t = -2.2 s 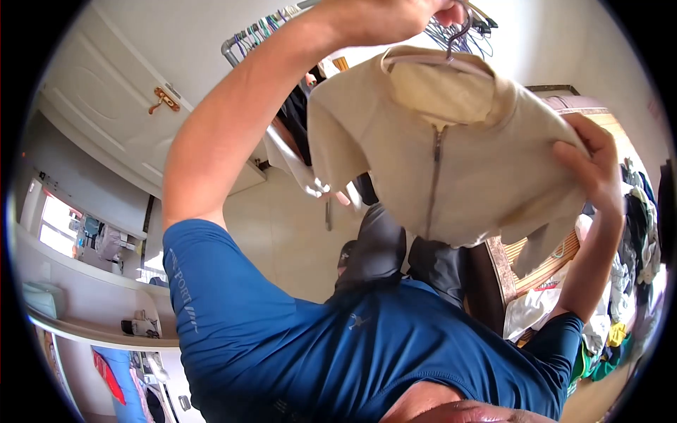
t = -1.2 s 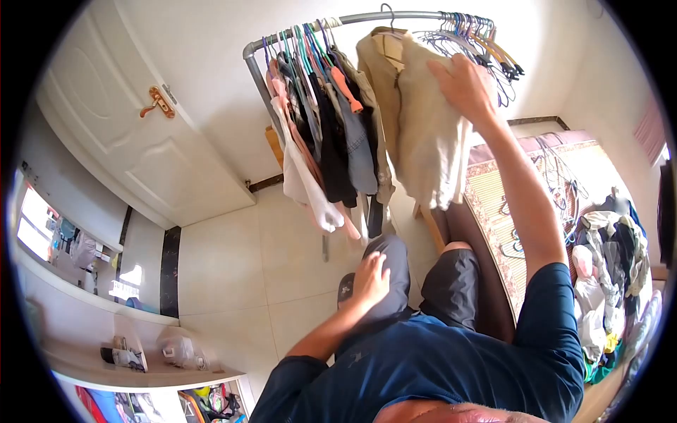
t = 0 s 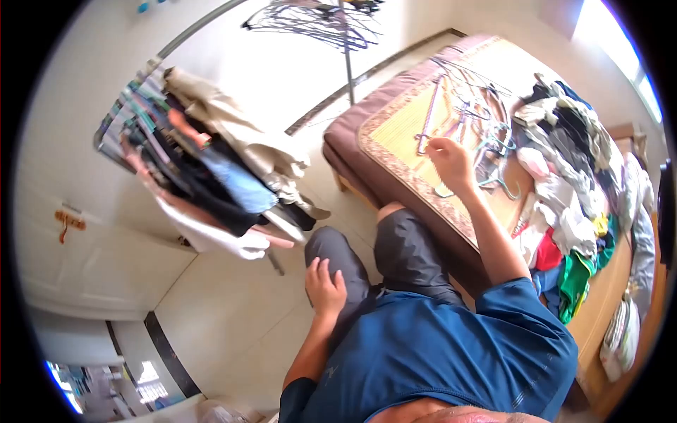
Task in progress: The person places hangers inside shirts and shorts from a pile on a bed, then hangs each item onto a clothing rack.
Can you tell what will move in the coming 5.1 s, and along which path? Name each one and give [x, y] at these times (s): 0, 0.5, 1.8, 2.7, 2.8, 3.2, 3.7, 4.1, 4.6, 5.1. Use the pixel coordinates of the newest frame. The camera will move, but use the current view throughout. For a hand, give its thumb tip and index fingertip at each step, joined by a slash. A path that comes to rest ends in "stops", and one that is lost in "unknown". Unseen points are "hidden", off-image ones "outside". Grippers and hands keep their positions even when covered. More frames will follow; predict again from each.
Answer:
teal plastic hanger: [478, 169] [478, 169] [478, 171] [489, 193] [476, 196] [417, 207] [405, 208] [393, 216] [403, 224] [363, 217]
white printed tank top: [566, 211] [566, 211] [566, 211] [566, 211] [566, 211] [566, 211] [566, 211] [566, 211] [564, 216] [468, 177]
red and white shirt: [537, 241] [537, 241] [537, 241] [537, 241] [537, 241] [537, 241] [539, 237] [506, 206] stops
left hand: [339, 272]/[326, 260] [347, 266]/[338, 253] [355, 257]/[347, 247] [389, 251]/[378, 232] [428, 250]/[420, 219] [411, 254]/[400, 223] [410, 253]/[394, 225] [396, 266]/[379, 236] [394, 276]/[378, 244] [377, 271]/[356, 239]
right hand: [428, 150]/[430, 143] [547, 192]/[550, 185] [500, 168]/[506, 167] [507, 196]/[510, 197] [491, 197]/[495, 199] [469, 205]/[476, 191] [510, 253]/[516, 240] [498, 200]/[501, 190] [546, 189]/[546, 186] [471, 127]/[470, 125]

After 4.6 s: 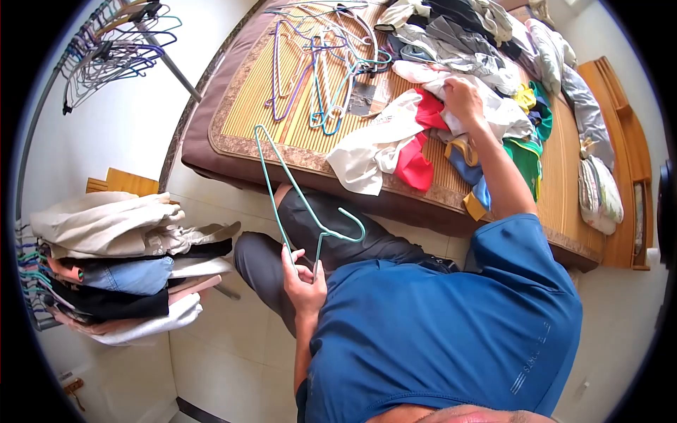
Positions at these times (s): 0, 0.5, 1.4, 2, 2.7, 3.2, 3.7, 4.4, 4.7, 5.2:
teal plastic hanger: [298, 206] [249, 231] [292, 165] [353, 156] [337, 141] [349, 132] [323, 110] [373, 80] [395, 114] [337, 162]
white printed tank top: [481, 108] [319, 140] [322, 151] [328, 157] [281, 197] [276, 197] [258, 256] [300, 214] [289, 212] [285, 219]
left hand: [320, 264]/[284, 244] [295, 276]/[255, 260] [324, 228]/[273, 208] [299, 188]/[272, 183] [226, 243]/[229, 233] [230, 252]/[214, 235] [147, 286]/[138, 278] [236, 193]/[228, 185] [207, 185]/[207, 165] [219, 198]/[206, 173]
right hand: [447, 86]/[445, 82] [299, 72]/[299, 69] [325, 235]/[301, 197] [393, 193]/[358, 173] [346, 188]/[336, 160] [344, 168]/[343, 164] [338, 115]/[332, 122] [385, 128]/[380, 118] [396, 178]/[383, 167] [386, 188]/[385, 187]

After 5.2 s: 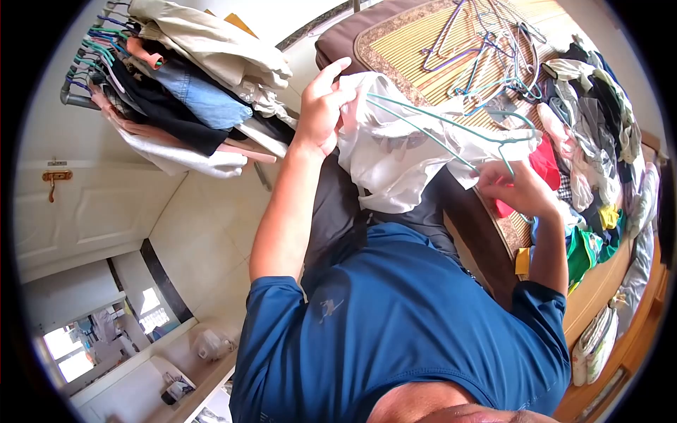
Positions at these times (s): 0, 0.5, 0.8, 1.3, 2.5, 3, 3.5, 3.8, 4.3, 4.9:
teal plastic hanger: [465, 137] [394, 134] [382, 137] [350, 151] [358, 129] [360, 125] [348, 120] [350, 126] [340, 131] [336, 109]
white printed tank top: [397, 146] [393, 162] [384, 170] [383, 178] [390, 163] [392, 153] [392, 145] [397, 148] [385, 153] [369, 147]
left hand: [351, 88]/[350, 62] [346, 119]/[348, 89] [328, 134]/[328, 114] [355, 158]/[355, 138] [325, 144]/[326, 136] [325, 137]/[328, 131] [316, 134]/[320, 130] [312, 142]/[313, 135] [309, 141]/[310, 136] [286, 106]/[286, 83]
right hand: [487, 188]/[486, 186] [447, 142]/[444, 145] [432, 146]/[430, 149] [413, 150]/[408, 152] [415, 99]/[429, 82] [421, 100]/[430, 99] [446, 86]/[434, 89] [464, 92]/[448, 92] [435, 112]/[428, 93] [439, 111]/[434, 111]

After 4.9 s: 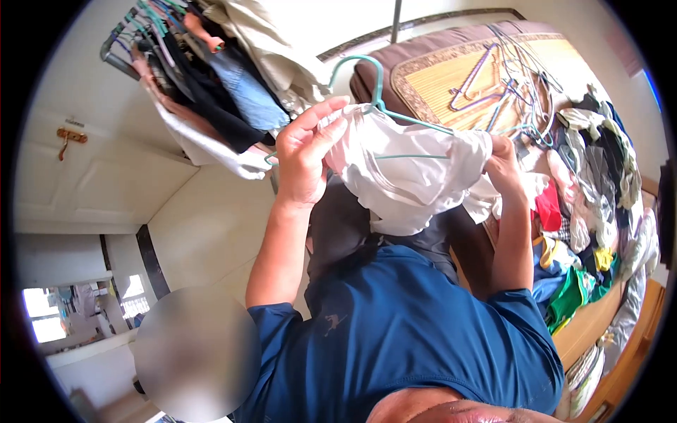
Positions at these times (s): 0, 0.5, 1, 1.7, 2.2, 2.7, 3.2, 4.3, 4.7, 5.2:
teal plastic hanger: [381, 132] [407, 99] [387, 22] [346, 12] outside outside outside outside outside outside
white printed tank top: [407, 171] [399, 143] [395, 107] [366, 99] [337, 87] [387, 81] [420, 84] [314, 36] [306, 57] [290, 55]
left hand: [343, 120]/[346, 99] [270, 94]/[284, 85] [235, 53]/[221, 22] outside outside outside outside [356, 219]/[355, 218] [356, 218]/[356, 215] [361, 217]/[361, 214]
right hand: [466, 149]/[461, 148] [501, 130]/[493, 122] [524, 75]/[515, 79] [503, 15]/[486, 12] outside [539, 45]/[519, 20] [553, 31]/[536, 30] outside outside [390, 85]/[396, 79]

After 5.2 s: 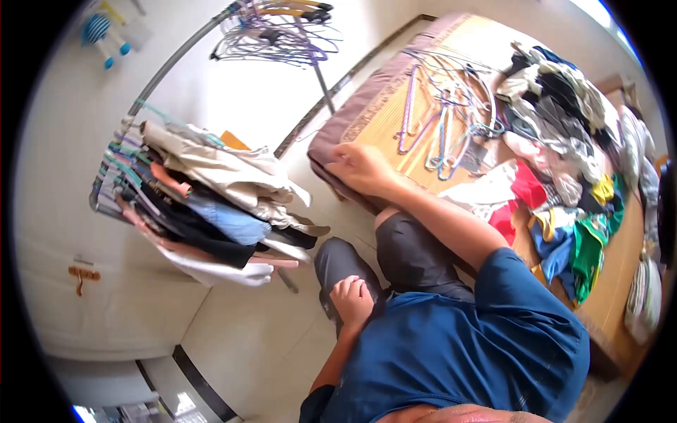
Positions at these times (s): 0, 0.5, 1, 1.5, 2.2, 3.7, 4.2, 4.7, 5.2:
red and white shirt: [497, 196] [497, 196] [496, 197] [419, 244] [431, 243] [356, 270] [359, 247] [350, 254] [352, 254]
left hand: [363, 283]/[362, 282] [362, 280]/[363, 278] [372, 276]/[370, 272] [383, 265]/[388, 261] [414, 248]/[406, 241] [354, 296]/[341, 278] [305, 262]/[302, 247] [314, 278]/[314, 281] [322, 276]/[323, 284]
right hand: [332, 169]/[336, 159] [445, 183]/[449, 177] [465, 216]/[462, 206] [411, 265]/[413, 257] [406, 239]/[403, 232] [352, 300]/[335, 296] [407, 176]/[403, 167] [413, 124]/[417, 121] [421, 120]/[424, 121]

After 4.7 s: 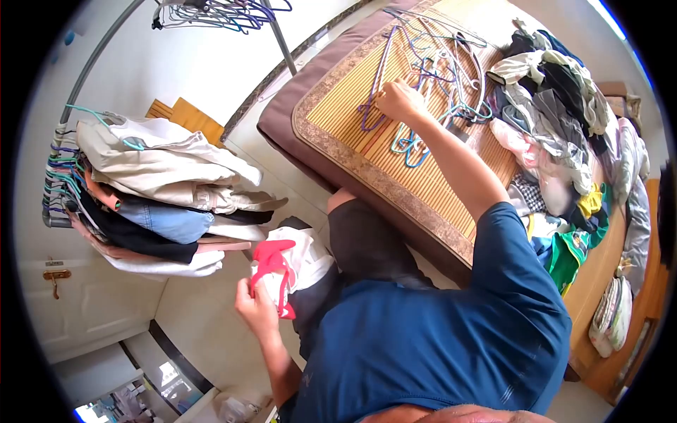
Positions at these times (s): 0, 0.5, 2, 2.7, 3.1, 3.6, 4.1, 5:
red and white shirt: [288, 264] [292, 262] [274, 281] [269, 281] [269, 285] [269, 284] [255, 294] [264, 313]
pink hanger: [394, 74] [398, 75] [318, 247] [301, 277] [300, 274] [288, 273] [280, 285] [269, 299]
left hand: [257, 277]/[259, 280] [267, 274]/[268, 281] [242, 282]/[248, 276] [243, 276]/[247, 268] [240, 276]/[244, 269] [249, 282]/[247, 273] [220, 276]/[222, 267] [217, 281]/[244, 257]
right hand: [381, 96]/[387, 92] [393, 92]/[396, 93] [372, 250]/[359, 237] [348, 284]/[336, 277] [345, 284]/[338, 280] [329, 285]/[321, 283] [333, 279]/[323, 276] [289, 279]/[285, 281]

